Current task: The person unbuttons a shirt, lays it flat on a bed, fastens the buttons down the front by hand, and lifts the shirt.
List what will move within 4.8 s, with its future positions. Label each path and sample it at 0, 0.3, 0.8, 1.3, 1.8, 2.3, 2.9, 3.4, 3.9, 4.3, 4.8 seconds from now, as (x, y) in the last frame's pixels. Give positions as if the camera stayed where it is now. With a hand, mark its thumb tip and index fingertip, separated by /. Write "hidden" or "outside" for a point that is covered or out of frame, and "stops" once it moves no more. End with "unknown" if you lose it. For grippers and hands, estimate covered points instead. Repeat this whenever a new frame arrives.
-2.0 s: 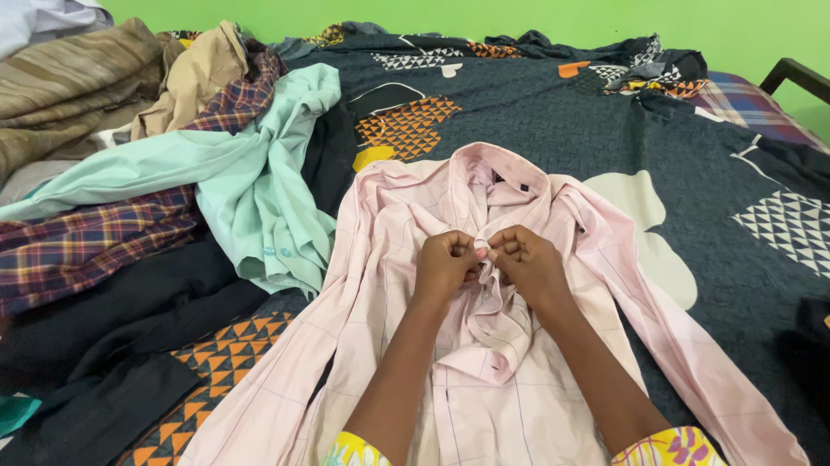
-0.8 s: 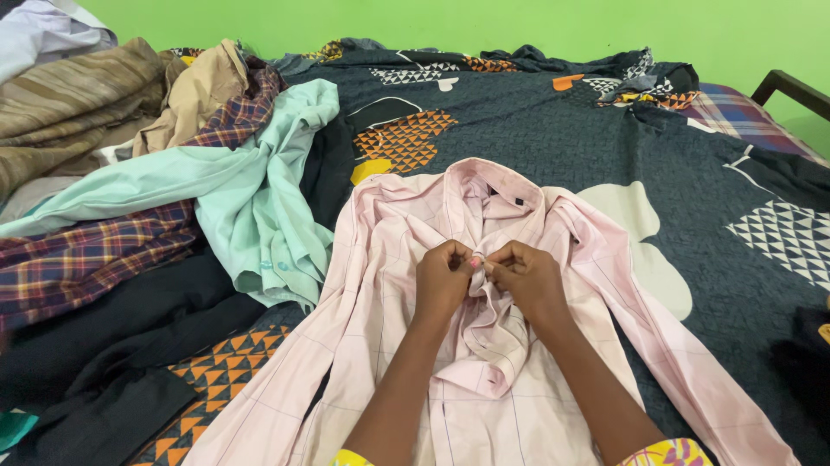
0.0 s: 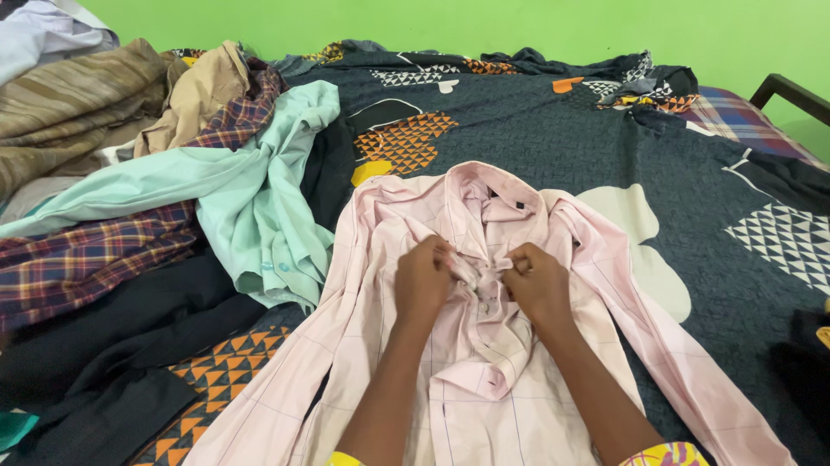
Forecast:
left hand: (444, 263)/(450, 250) (423, 271)/(429, 259) (390, 316)/(408, 319) (469, 263)/(436, 237) (469, 251)/(473, 259) (461, 308)/(462, 283) (459, 276)/(440, 254) (414, 240)/(409, 222) (428, 235)/(428, 222) (469, 323)/(516, 303) (458, 269)/(465, 241)
right hand: (506, 271)/(508, 260) (521, 284)/(513, 279) (540, 311)/(529, 318) (518, 302)/(492, 291) (485, 279)/(496, 225) (528, 305)/(521, 300) (507, 295)/(504, 294) (508, 300)/(509, 306) (535, 259)/(530, 253) (577, 241)/(575, 236) (574, 246)/(567, 241)

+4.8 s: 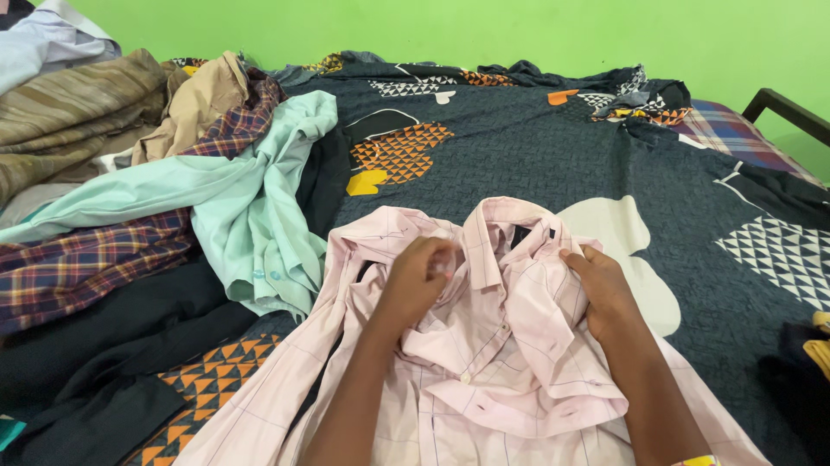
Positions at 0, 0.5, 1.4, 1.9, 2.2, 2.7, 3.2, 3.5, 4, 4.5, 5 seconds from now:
pale pink checked shirt: (472, 373) (474, 374) (471, 373) (475, 385) (478, 388) (479, 393) (471, 413) (475, 422) (493, 388) (554, 221) (617, 28)
left hand: (448, 276)/(454, 247) (465, 284)/(463, 252) (472, 275)/(468, 245) (431, 247)/(428, 234) (412, 240)/(421, 222) (399, 237)/(413, 222) (400, 229)/(408, 218) (386, 249)/(398, 242) (423, 198)/(423, 132) outside unknown
right hand: (563, 252)/(556, 247) (561, 249)/(550, 245) (494, 304)/(478, 285) (529, 269)/(517, 262) (523, 314)/(526, 251) (555, 273)/(543, 246) (530, 364)/(510, 338) (574, 278)/(557, 275) (656, 165)/(642, 175) outside unknown

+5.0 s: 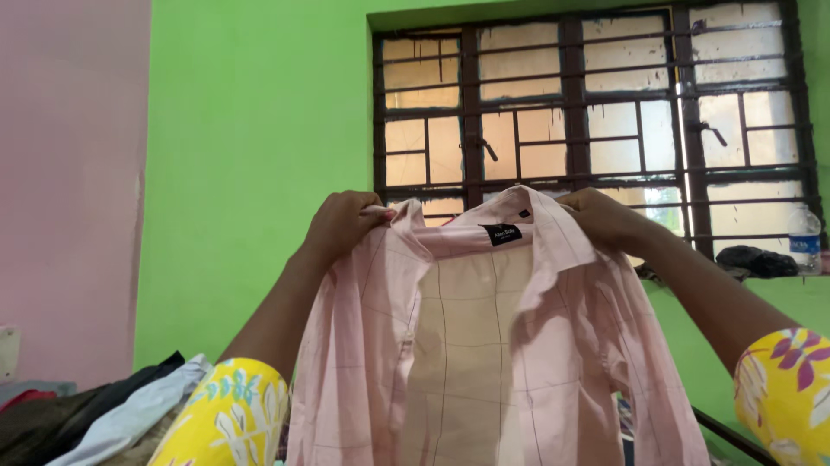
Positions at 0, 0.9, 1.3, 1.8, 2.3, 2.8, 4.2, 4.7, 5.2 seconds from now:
pale pink checked shirt: (482, 362) (485, 317) (482, 351) (490, 435) outside outside outside outside outside
left hand: (391, 215)/(379, 216) (365, 118)/(357, 142) (374, 171)/(365, 182) (401, 274)/(393, 277) (418, 331)/(421, 333) (432, 405)/(431, 378) outside outside outside
right hand: (551, 215)/(546, 226) (568, 132)/(555, 141) (552, 179)/(541, 186) (537, 269)/(545, 267) (537, 330)/(530, 336) (532, 391)/(525, 383) outside outside outside

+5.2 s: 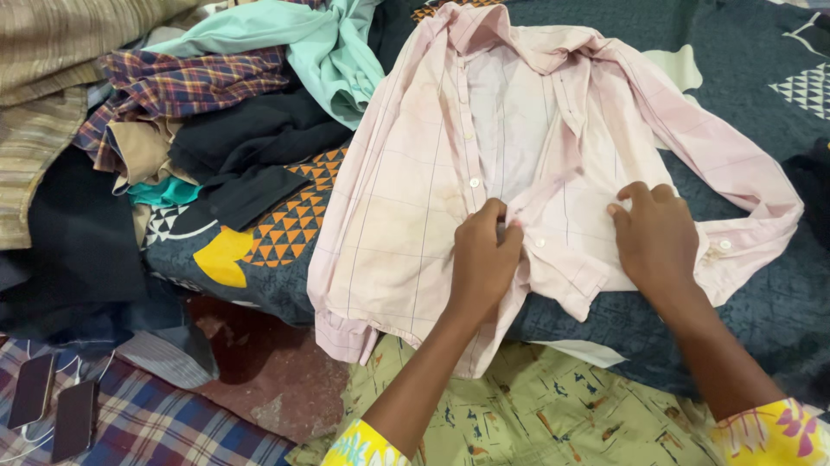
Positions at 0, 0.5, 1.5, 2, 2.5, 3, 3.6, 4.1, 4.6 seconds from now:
left hand: (517, 224)/(508, 223) (549, 245)/(546, 222) (507, 263)/(486, 243) (487, 246)/(494, 259) (508, 256)/(507, 272) (520, 308)/(501, 288) (513, 268)/(504, 264) (531, 268)/(516, 266) (523, 273)/(516, 269)
right hand: (612, 209)/(624, 198) (644, 217)/(651, 205) (539, 281)/(553, 278) (546, 279)/(555, 284) (548, 287)/(538, 283) (547, 310)/(543, 303) (520, 272)/(545, 284) (530, 278)/(545, 278) (540, 276)/(536, 271)

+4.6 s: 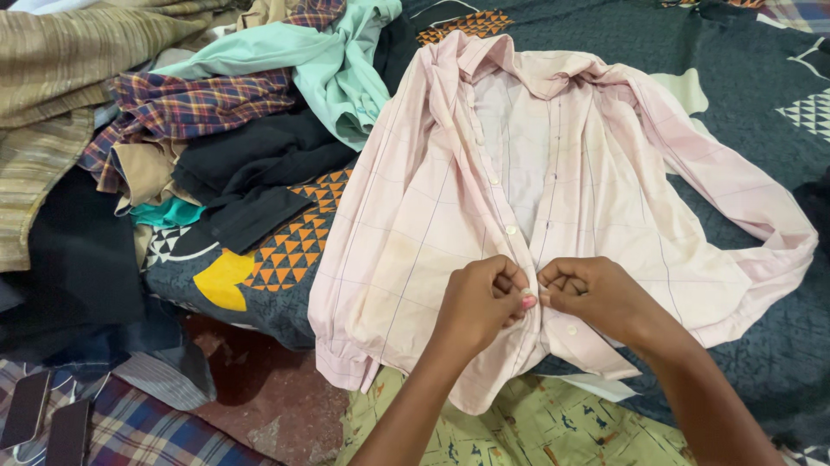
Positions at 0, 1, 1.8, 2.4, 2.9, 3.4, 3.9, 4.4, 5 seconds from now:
left hand: (530, 298)/(523, 294) (536, 299)/(528, 292) (531, 295)/(527, 284) (534, 276)/(534, 283) (535, 285)/(531, 288) (533, 290)/(520, 270) (533, 286)/(524, 264) (539, 293)/(518, 267) (543, 292)/(521, 264)

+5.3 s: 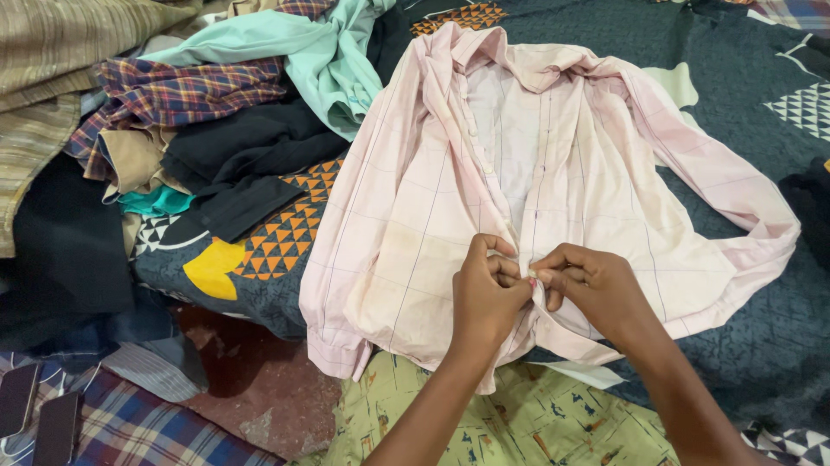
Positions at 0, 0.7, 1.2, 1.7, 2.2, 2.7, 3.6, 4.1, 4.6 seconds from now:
left hand: (535, 279)/(510, 254) (521, 310)/(527, 287) (523, 233)/(504, 239) (518, 240)/(507, 237) (515, 237)/(507, 233) (510, 240)/(508, 235) (516, 244)/(516, 233) (514, 244)/(507, 245) (514, 232)/(509, 235)
right hand: (541, 277)/(535, 275) (548, 271)/(548, 267) (526, 240)/(548, 251) (550, 241)/(545, 241) (525, 244)/(541, 253) (529, 232)/(537, 247) (532, 240)/(531, 242) stops

